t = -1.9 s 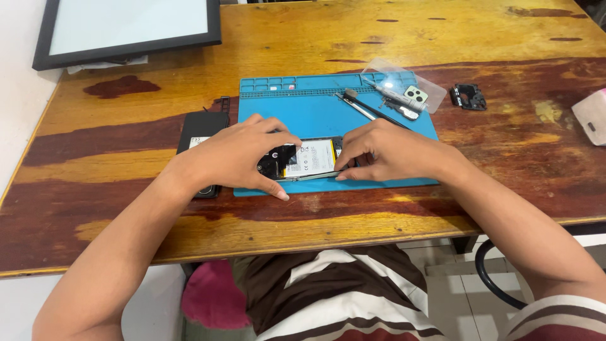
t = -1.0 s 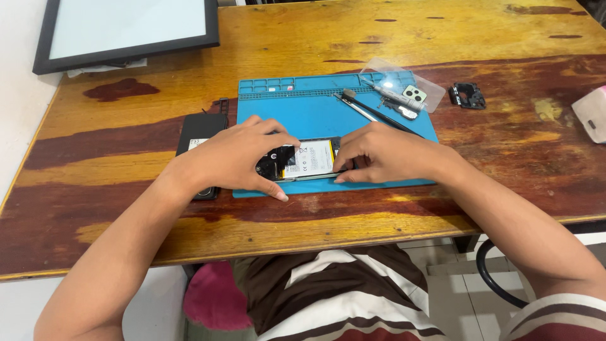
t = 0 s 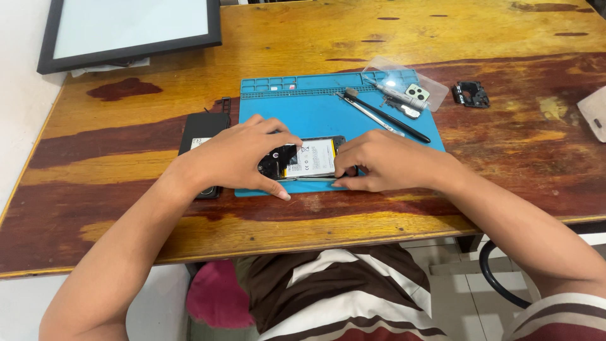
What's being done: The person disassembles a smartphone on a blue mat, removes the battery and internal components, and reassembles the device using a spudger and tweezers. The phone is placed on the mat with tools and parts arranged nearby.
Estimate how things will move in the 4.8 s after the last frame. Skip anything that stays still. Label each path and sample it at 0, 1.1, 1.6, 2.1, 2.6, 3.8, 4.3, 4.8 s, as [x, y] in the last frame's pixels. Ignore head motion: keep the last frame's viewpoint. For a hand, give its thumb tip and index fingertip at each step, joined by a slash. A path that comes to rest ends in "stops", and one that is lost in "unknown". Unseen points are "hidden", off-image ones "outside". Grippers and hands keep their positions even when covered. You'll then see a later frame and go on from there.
left hand: [282, 203]/[300, 142] [285, 201]/[302, 143] [290, 191]/[300, 147] [298, 189]/[301, 140] [300, 186]/[299, 139] [307, 186]/[302, 142] [305, 188]/[301, 143] [301, 189]/[297, 142]
right hand: [340, 189]/[344, 182] [338, 183]/[339, 176] [334, 181]/[340, 173] [351, 184]/[358, 150] [353, 183]/[339, 136] [354, 168]/[345, 126] [371, 118]/[373, 108] [383, 105]/[389, 93]

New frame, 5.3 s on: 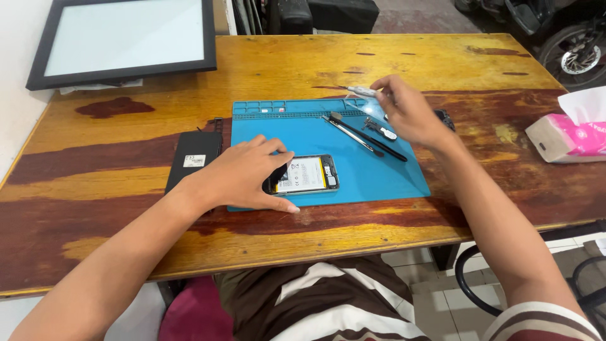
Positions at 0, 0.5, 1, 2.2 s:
silver precision screwdriver: [371, 94] [346, 124] [337, 122] [306, 98]
right hand: [359, 82]/[358, 74] [333, 126]/[336, 111] [332, 124]/[334, 117] [301, 106]/[309, 90]

